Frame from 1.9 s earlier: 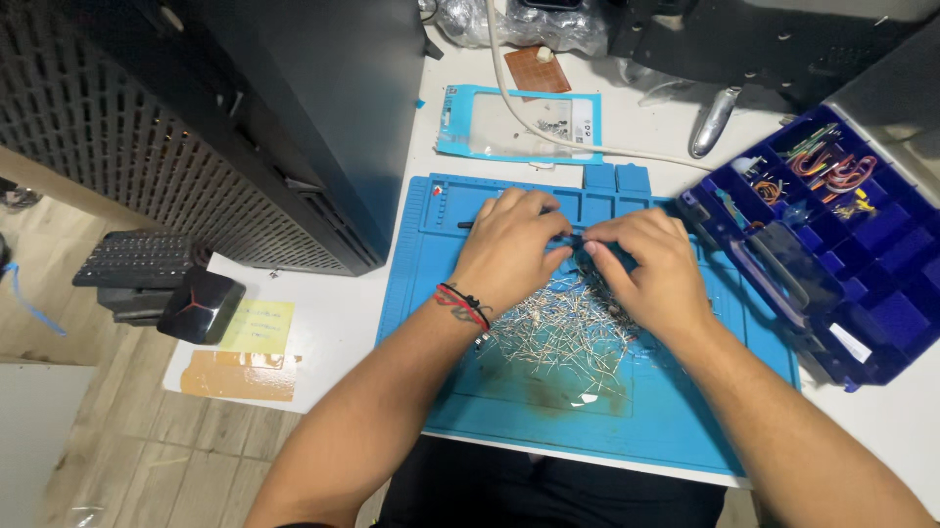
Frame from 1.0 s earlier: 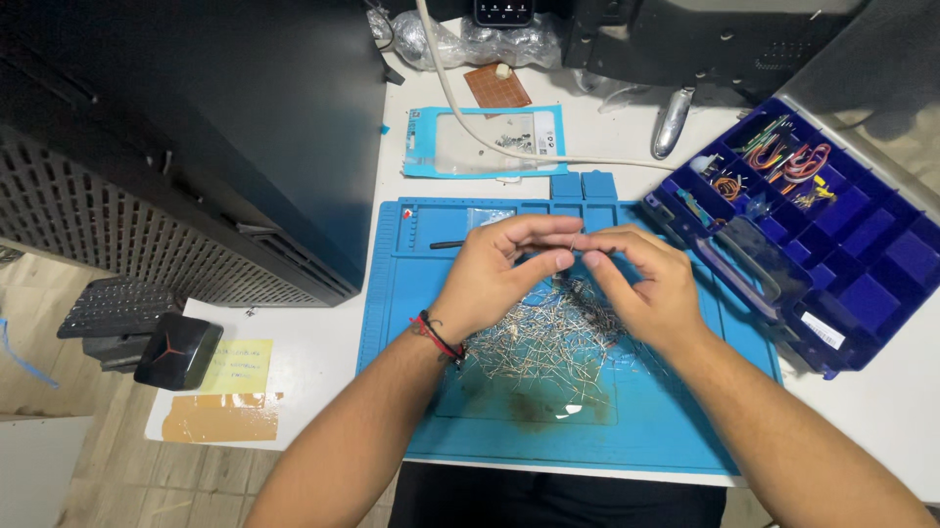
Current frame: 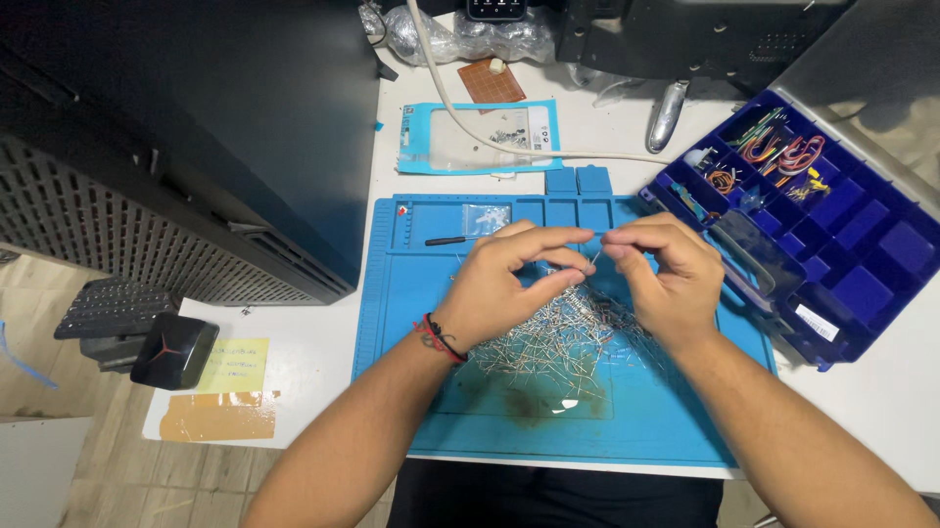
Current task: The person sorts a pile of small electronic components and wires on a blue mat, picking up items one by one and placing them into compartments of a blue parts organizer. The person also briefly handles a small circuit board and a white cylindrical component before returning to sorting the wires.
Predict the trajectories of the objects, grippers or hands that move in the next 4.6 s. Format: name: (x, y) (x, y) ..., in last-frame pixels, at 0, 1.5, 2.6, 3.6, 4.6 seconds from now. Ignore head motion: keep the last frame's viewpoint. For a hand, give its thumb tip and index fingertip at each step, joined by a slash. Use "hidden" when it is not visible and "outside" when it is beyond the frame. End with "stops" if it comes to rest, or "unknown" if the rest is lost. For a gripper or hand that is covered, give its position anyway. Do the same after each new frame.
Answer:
thin dark jumper wire: (598, 254) (582, 261) (581, 253) (732, 173) hidden
left hand: (582, 273)/(592, 234) (571, 267)/(580, 225) (570, 256)/(579, 249) (576, 263)/(579, 237) (560, 250)/(563, 229)
right hand: (607, 239)/(609, 238) (584, 260)/(582, 252) (589, 249)/(587, 247) (750, 168)/(749, 169) (744, 190)/(730, 204)

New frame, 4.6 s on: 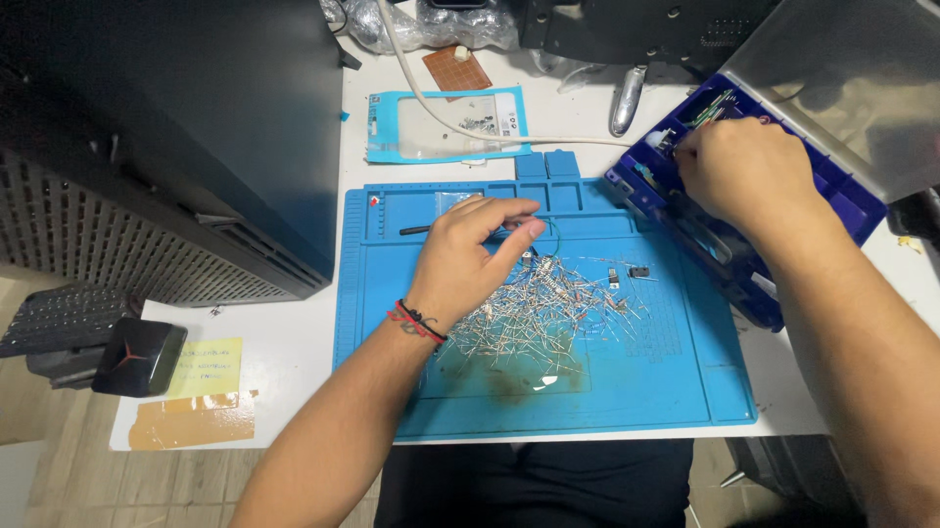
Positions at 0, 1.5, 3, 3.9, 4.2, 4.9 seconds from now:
blue jumper wire: hidden (497, 238) (503, 205) (573, 226) (575, 227) (534, 211)
left hand: (537, 229)/(538, 208) (492, 179)/(496, 172) (475, 172)/(478, 152) (539, 254)/(551, 250) (551, 253)/(560, 248) (534, 224)/(544, 206)
right hand: (703, 167)/(691, 181) (525, 245)/(526, 241) (527, 247)/(524, 236) (607, 197)/(597, 199) (602, 203)/(593, 202) (541, 230)/(543, 225)

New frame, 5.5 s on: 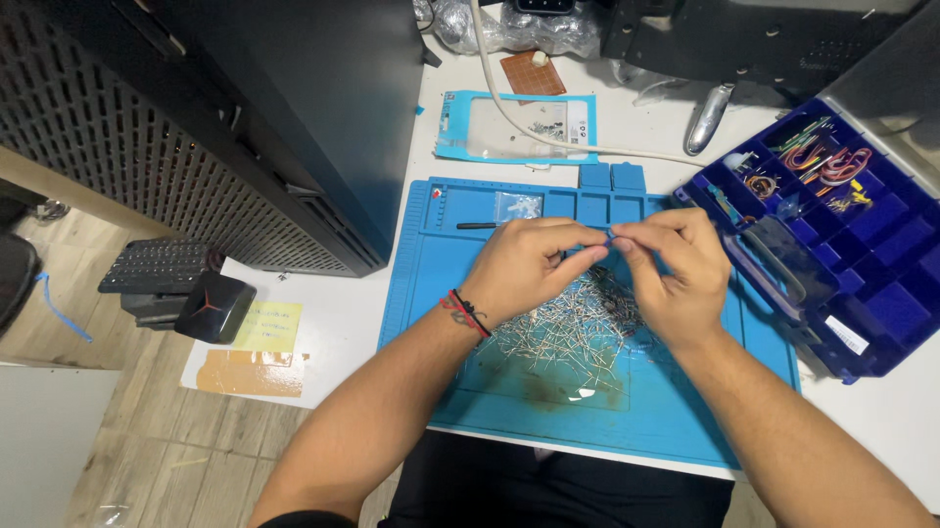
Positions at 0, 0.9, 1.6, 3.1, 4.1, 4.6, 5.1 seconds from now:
blue jumper wire: (609, 238) (602, 236) (603, 232) (600, 234) (745, 170) (761, 168) (749, 180)
left hand: (594, 246)/(613, 240) (594, 239)/(600, 225) (592, 234)/(600, 227) (586, 241)/(599, 226) (426, 158)/(476, 133) (445, 149)/(482, 139) (444, 152)/(480, 139)
right hand: (621, 232)/(614, 226) (607, 238)/(606, 234) (611, 233)/(610, 231) (610, 238)/(607, 231) (758, 168)/(762, 154) (782, 172)/(783, 158) (763, 184)/(763, 177)

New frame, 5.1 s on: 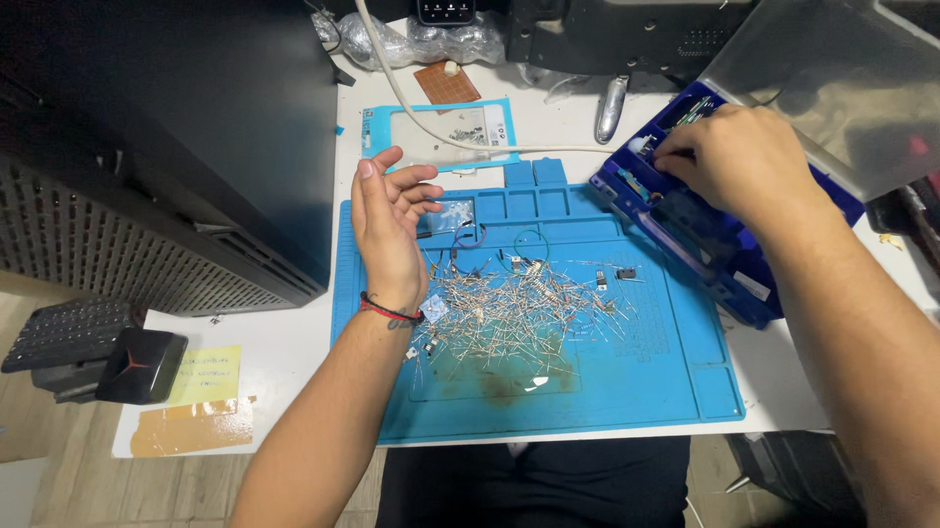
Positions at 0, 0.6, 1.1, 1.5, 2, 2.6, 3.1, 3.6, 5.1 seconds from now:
purple jumper wire: (468, 238) (468, 238) (476, 242) (493, 238) (527, 224) (545, 229) (538, 228) (511, 222) (535, 235)
left hand: (363, 169)/(399, 152) (435, 187)/(444, 175) (472, 242)/(471, 248) (487, 234)/(477, 245) (515, 234)/(520, 233) (533, 261)/(542, 250) (524, 246)/(536, 235) (497, 208)/(501, 190) (529, 247)/(538, 235)
right hand: (665, 162)/(665, 156) (664, 166)/(662, 163) (560, 227)/(568, 217) (508, 252)/(505, 212) (539, 217)/(534, 212) (563, 198)/(554, 190) (545, 211)/(537, 203) (525, 246)/(513, 243) (534, 235)/(536, 222)

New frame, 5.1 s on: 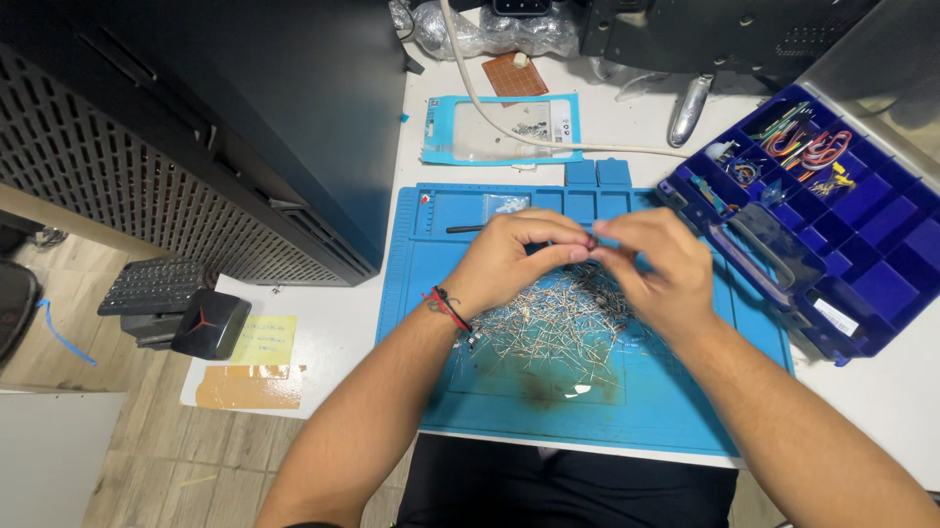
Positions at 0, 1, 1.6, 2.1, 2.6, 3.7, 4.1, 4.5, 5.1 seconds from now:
purple jumper wire: (592, 241) (583, 236) (578, 257) (735, 151) (737, 169) stops
green jumper wire: (578, 249) (578, 249) (578, 249) (578, 249) (578, 249) (578, 249) (578, 249) (567, 252) (552, 257)
left hand: (586, 252)/(596, 241) (583, 249)/(595, 238) (578, 274)/(575, 253) (572, 236)/(568, 233) (568, 230)/(568, 234) (519, 179)/(536, 226) (420, 160)/(472, 149) (380, 174)/(409, 120) (413, 186)/(380, 121)
right hand: (592, 240)/(595, 227) (584, 240)/(580, 235) (579, 262)/(578, 265) (751, 158)/(748, 142) (744, 181)/(739, 164) (758, 169)/(750, 155) (563, 249)/(558, 231) (566, 259)/(547, 244) (556, 261)/(549, 255)

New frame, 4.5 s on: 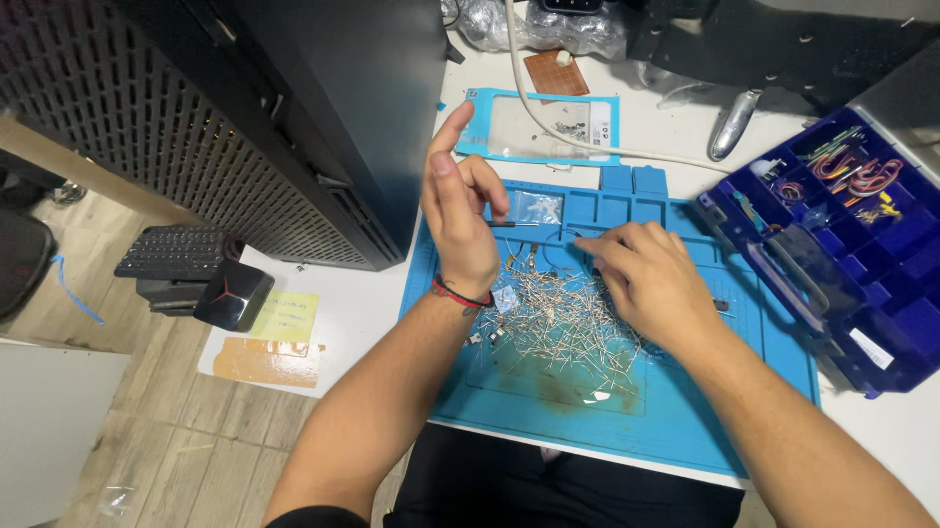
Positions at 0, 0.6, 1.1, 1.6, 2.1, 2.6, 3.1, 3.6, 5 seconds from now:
green jumper wire: (610, 256) (590, 260) (633, 236) (644, 240) (609, 238) (626, 250) (636, 259) (636, 245) (627, 279)
left hand: (433, 158)/(465, 106) (466, 174)/(437, 104) (498, 202)/(445, 121) (597, 257)/(560, 136) (558, 221)/(581, 219) (605, 221)/(618, 212) (609, 230)/(622, 225) (621, 245)/(632, 238) (590, 197)/(599, 175)
right hand: (601, 262)/(583, 246) (590, 264)/(583, 257) (661, 216)/(656, 207) (679, 226)/(679, 219) (650, 241)/(659, 244) (648, 248)/(662, 255) (637, 294)/(721, 256) (649, 224)/(636, 222) (617, 300)/(609, 304)

